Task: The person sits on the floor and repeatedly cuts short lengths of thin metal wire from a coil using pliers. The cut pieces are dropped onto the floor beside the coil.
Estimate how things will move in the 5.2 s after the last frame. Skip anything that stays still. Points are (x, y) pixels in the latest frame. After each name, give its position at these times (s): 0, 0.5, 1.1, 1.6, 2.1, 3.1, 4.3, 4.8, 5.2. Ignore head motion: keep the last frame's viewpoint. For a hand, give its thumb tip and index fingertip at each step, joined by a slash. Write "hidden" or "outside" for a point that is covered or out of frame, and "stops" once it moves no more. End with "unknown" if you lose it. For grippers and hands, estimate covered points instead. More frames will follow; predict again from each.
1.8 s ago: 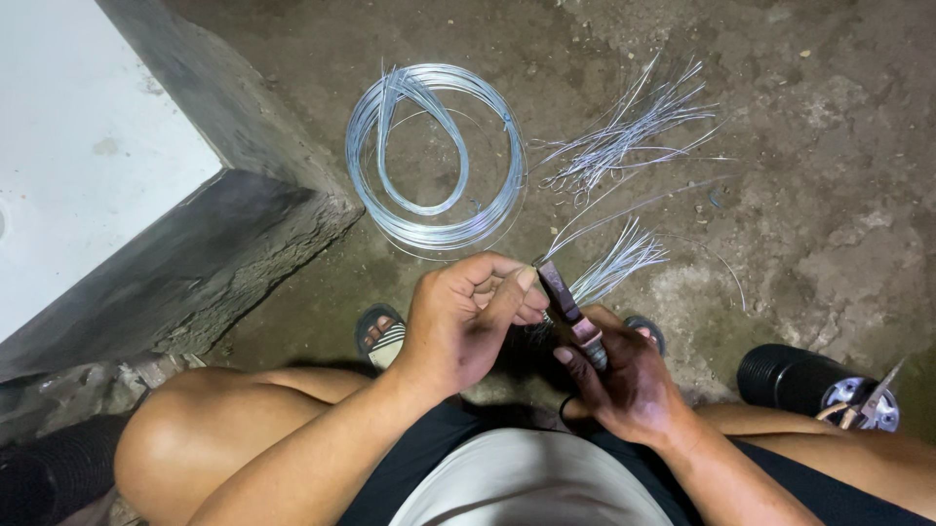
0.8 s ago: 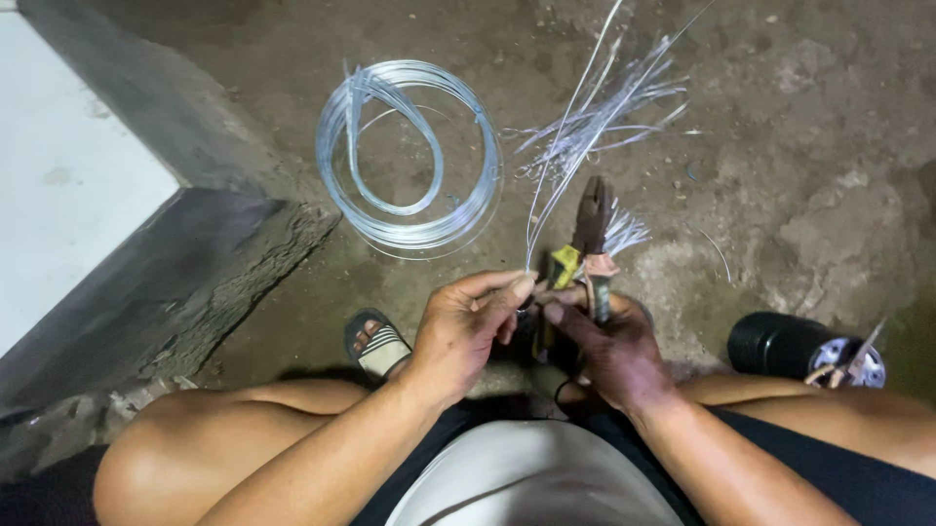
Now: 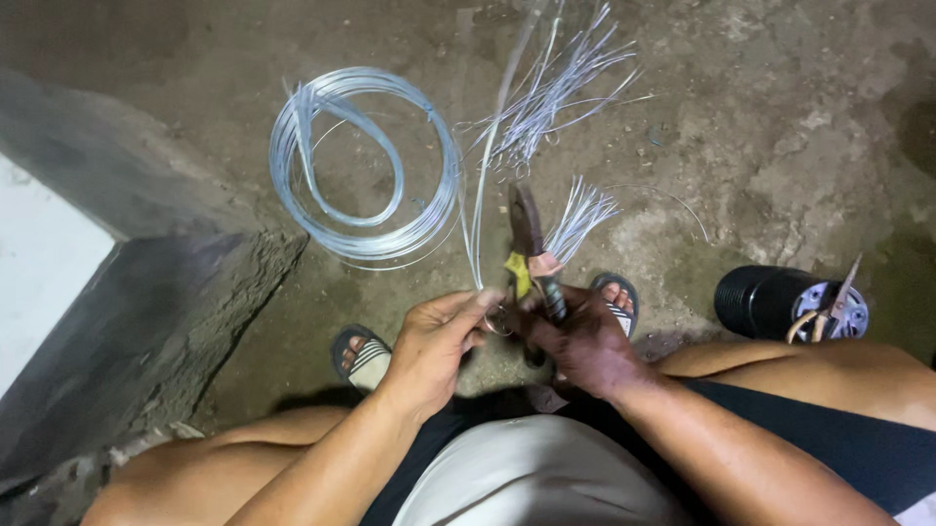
pliers with yellow and pink grips: (531, 259) (542, 257) (514, 313) (512, 318) (515, 320) (526, 282) (505, 317) (518, 338) (500, 355)
folded thin wire piece: (483, 168) (496, 176) (470, 235) (501, 220) (507, 227) (452, 194) (467, 197) (542, 116) hidden
left hand: (486, 300)/(501, 300) (484, 299)/(495, 281) (440, 306)/(443, 291) (445, 314)/(458, 305) (443, 311)/(460, 310) (436, 290)/(442, 270) (446, 267)/(451, 258) (507, 180)/(501, 176) (499, 243)/(493, 232)
right hand: (519, 323)/(520, 323) (523, 313)/(523, 315) (512, 358)/(505, 333) (517, 363)/(511, 329) (519, 363)/(512, 338) (526, 330)/(510, 320) (499, 358)/(502, 341) (522, 380)/(522, 362) (514, 394)/(511, 371)

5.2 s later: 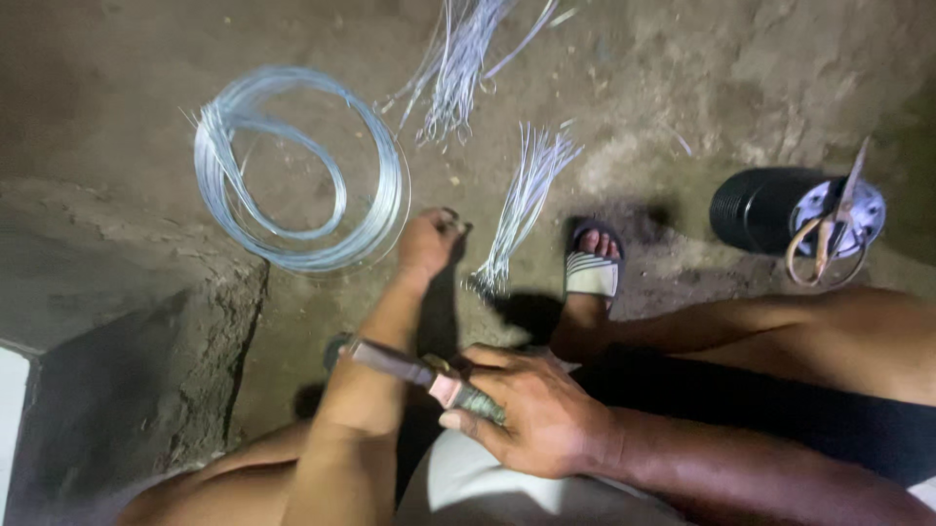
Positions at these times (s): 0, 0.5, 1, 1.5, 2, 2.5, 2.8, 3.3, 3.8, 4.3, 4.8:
pliers with yellow and pink grips: (434, 383) (414, 416) (410, 418) (451, 287) (439, 257) (418, 271) (420, 273) (409, 301) (393, 353) (399, 350) (409, 340)
folded thin wire piece: hidden hidden (481, 228) (475, 178) (422, 165) (391, 161) (408, 189) (293, 185) (314, 184) (326, 185) (251, 224)
left hand: (463, 226)/(455, 216) (480, 260)/(479, 250) (418, 294)/(419, 292) (347, 340)/(358, 330) (379, 367)/(393, 331) (417, 370)/(410, 348) (404, 361)/(404, 351) (310, 340)/(327, 334) (287, 361)/(309, 358) (284, 365)/(304, 356) (270, 382)/(266, 368)
right hand: (453, 425)/(451, 397) (458, 451)/(449, 412) (447, 455)/(453, 417) (451, 353)/(442, 362) (430, 324)/(417, 319) (410, 330)/(399, 319) (408, 331)/(396, 321) (411, 351)/(389, 332) (405, 402)/(398, 384) (413, 396)/(412, 376) (423, 387)/(419, 365)

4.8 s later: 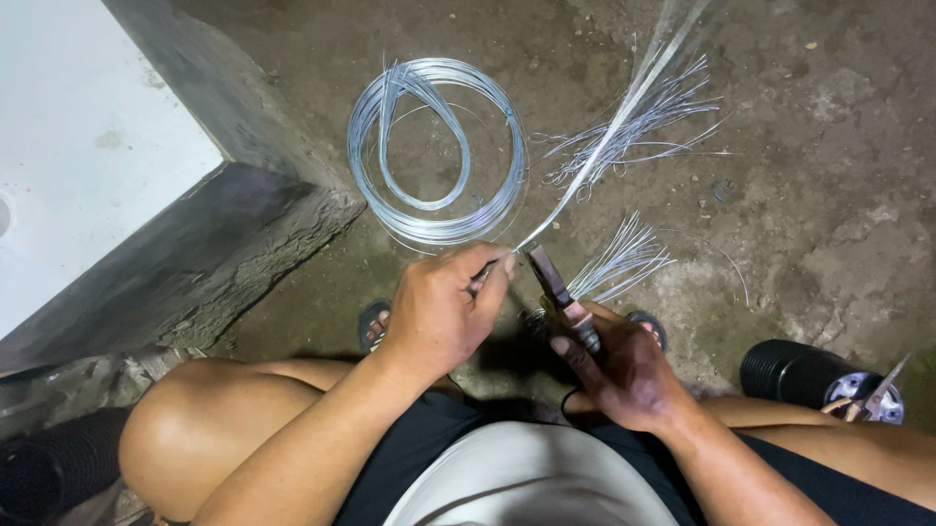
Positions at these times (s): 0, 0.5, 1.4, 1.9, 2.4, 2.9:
folded thin wire piece: (601, 145) (585, 174) (615, 157) (597, 177) (586, 202) (579, 214)
left hand: (508, 268)/(508, 255) (513, 269)/(512, 260) (508, 271)/(508, 266) (517, 271)/(527, 282) (519, 275)/(530, 288) (514, 276)/(529, 293)

